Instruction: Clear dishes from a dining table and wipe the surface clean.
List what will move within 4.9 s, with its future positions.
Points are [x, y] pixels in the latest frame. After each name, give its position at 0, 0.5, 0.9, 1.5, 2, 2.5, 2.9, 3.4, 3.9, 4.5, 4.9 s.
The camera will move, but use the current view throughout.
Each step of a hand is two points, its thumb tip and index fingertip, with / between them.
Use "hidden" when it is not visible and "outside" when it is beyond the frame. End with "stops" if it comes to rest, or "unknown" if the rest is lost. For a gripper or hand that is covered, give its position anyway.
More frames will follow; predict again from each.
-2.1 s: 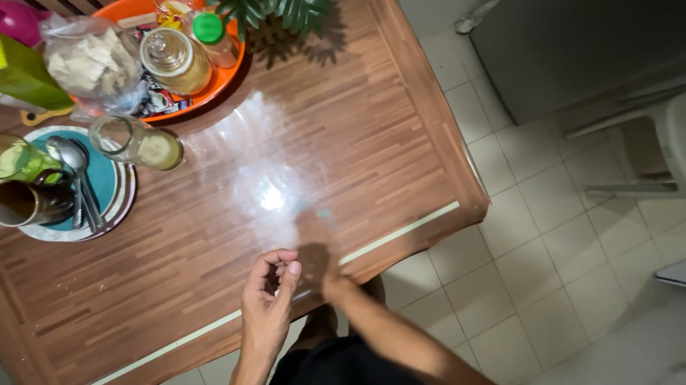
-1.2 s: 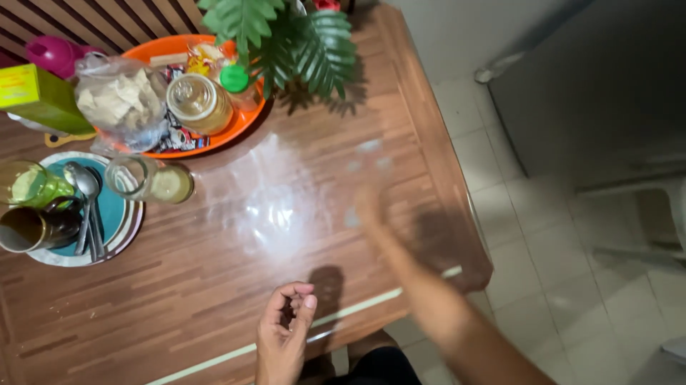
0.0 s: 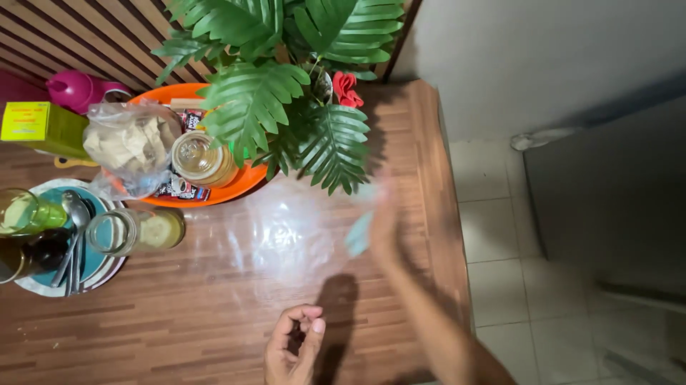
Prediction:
light blue cleaning cloth: [362, 222] [392, 153] [351, 225] [291, 217] [249, 318] [147, 324] [253, 348] outside outside outside outside
left hand: [321, 324]/[317, 314] [302, 337]/[297, 332] [299, 337]/[296, 329] outside outside outside outside outside outside outside outside
right hand: [383, 190]/[385, 171] [401, 116]/[406, 100] [343, 194]/[343, 183] [278, 209]/[272, 208] [260, 313]/[257, 291] [143, 306]/[143, 290] [262, 340]/[267, 313] outside outside outside outside/[132, 373]

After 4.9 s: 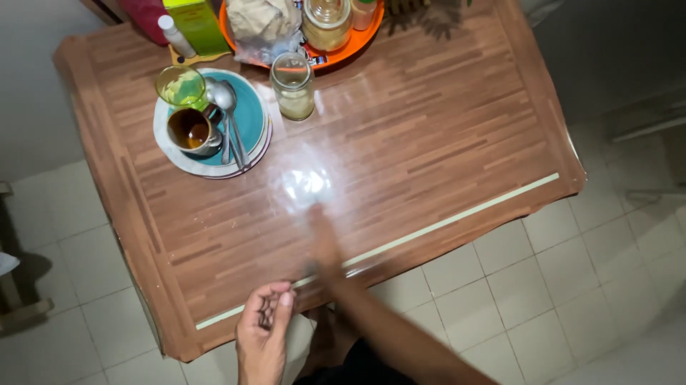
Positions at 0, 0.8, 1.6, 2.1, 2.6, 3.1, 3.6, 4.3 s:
light blue cleaning cloth: [484, 177] [548, 112] [345, 167] [187, 254] [230, 210] [179, 222] [175, 253] [125, 310]
left hand: [287, 298]/[287, 287] [324, 194]/[321, 188] [180, 258]/[199, 254] [74, 321]/[111, 284] [111, 295]/[139, 265] [117, 295]/[137, 265] [110, 300]/[136, 271] [128, 302]/[148, 274]
right hand: [315, 232]/[314, 209] [550, 115]/[563, 104] [351, 170]/[347, 150] [207, 261]/[184, 239] [238, 210]/[230, 186] [196, 216]/[171, 203] [200, 248]/[165, 246] [144, 317]/[127, 295]

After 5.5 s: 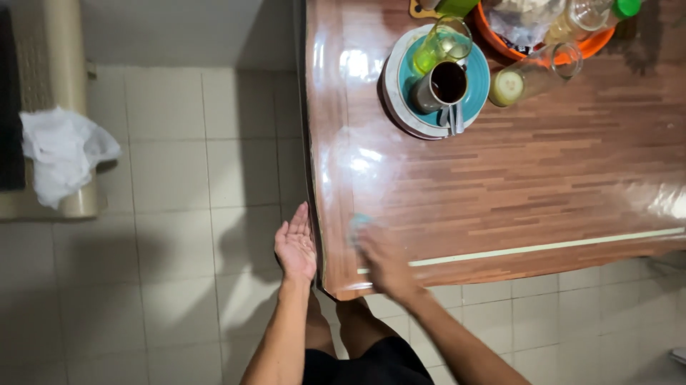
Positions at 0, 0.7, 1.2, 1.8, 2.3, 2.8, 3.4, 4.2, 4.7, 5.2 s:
light blue cleaning cloth: [359, 228] [347, 237] [435, 150] [301, 161] [580, 190] [533, 151] [513, 132] [500, 115] [524, 124] [528, 140]
stack of plates with mug, green glass and spoons: [436, 81] [436, 81] [436, 81] [436, 81] [436, 81] [436, 81] [436, 81] [444, 88] [454, 108] [451, 125]
left hand: [284, 223]/[303, 206] [286, 218]/[303, 203] [288, 219]/[304, 204] [283, 202]/[300, 191] [308, 166]/[325, 150] [562, 25]/[559, 22] [606, 42]/[626, 9] [396, 71]/[382, 86] [405, 106]/[406, 105] [409, 131]/[393, 120]
right hand: [368, 252]/[359, 239] [358, 267]/[350, 250] [416, 180]/[419, 157] [316, 197]/[302, 172] [574, 192]/[581, 186] [515, 169]/[530, 149] [520, 116]/[513, 122] [493, 102]/[490, 109] [514, 116]/[509, 116] [516, 134]/[512, 129]

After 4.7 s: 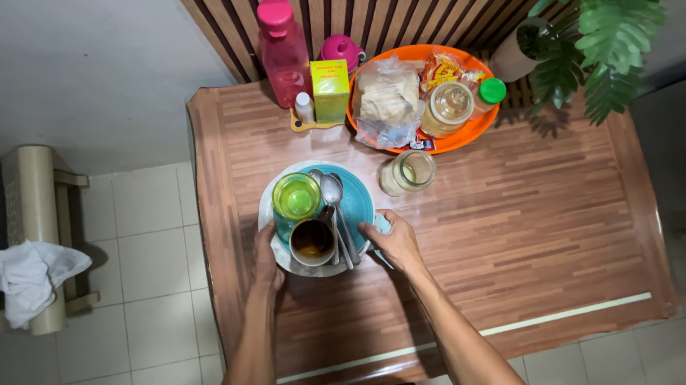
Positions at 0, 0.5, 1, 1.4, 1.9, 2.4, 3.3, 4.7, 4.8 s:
light blue cleaning cloth: [379, 229] [383, 246] [375, 220] [335, 177] [306, 205] [263, 216] [328, 233] [318, 254] [318, 259]
stack of plates with mug, green glass and spoons: [317, 218] [315, 237] [230, 292] [188, 324] [172, 328] [167, 341] [179, 341] [139, 353] [146, 346]
left hand: [272, 223]/[284, 215] [278, 247]/[271, 233] [185, 314]/[192, 298] [141, 358]/[157, 334] [119, 364]/[128, 336] [111, 376]/[118, 343] [125, 376]/[124, 348] [96, 376]/[95, 357] [104, 366]/[103, 349]
right hand: [362, 226]/[369, 220] [364, 245]/[372, 233] [370, 234]/[379, 214] [332, 190]/[341, 171] [317, 201]/[306, 197] [275, 220]/[268, 209] [329, 236]/[329, 231] [317, 269]/[322, 246] [313, 273]/[322, 249]

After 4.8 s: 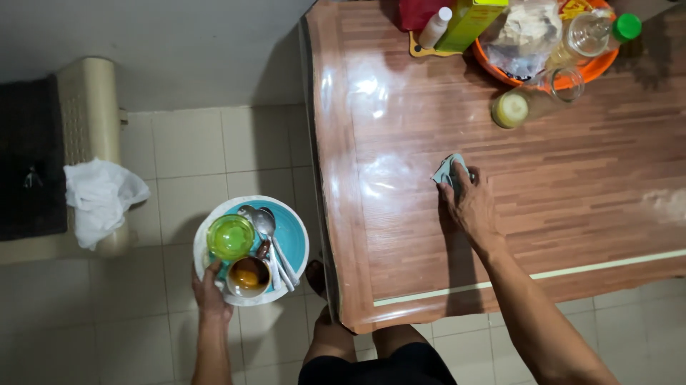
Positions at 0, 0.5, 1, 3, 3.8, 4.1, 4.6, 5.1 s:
light blue cleaning cloth: [450, 171] [366, 210] hidden hidden hidden hidden hidden hidden
stack of plates with mug, green glass and spoons: [252, 250] [263, 237] [266, 233] hidden [514, 298] [577, 314] outside outside
open glass jar with yellowish drink: [538, 97] [538, 97] [538, 97] [581, 190] outside outside outside outside
left hand: [217, 263]/[209, 249] [229, 243]/[222, 229] [233, 241]/[229, 227] unknown
right hand: [444, 184]/[455, 162] [385, 206]/[386, 201] [351, 213]/[341, 219] [579, 188]/[621, 185] outside outside outside outside

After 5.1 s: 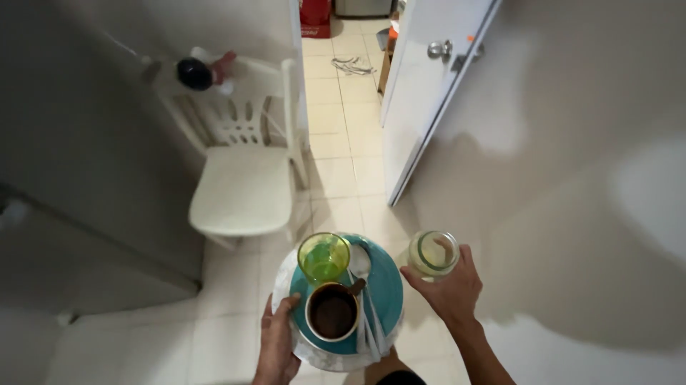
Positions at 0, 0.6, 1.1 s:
stack of plates with mug, green glass and spoons: [338, 301] [385, 171] [378, 115]
open glass jar with yellowish drink: [431, 256] [444, 98] [421, 34]
left hand: [293, 298]/[295, 284] [353, 170]/[349, 167] [347, 113]/[345, 114]
right hand: [402, 270]/[436, 243] [426, 113]/[450, 89] [403, 45]/[428, 27]

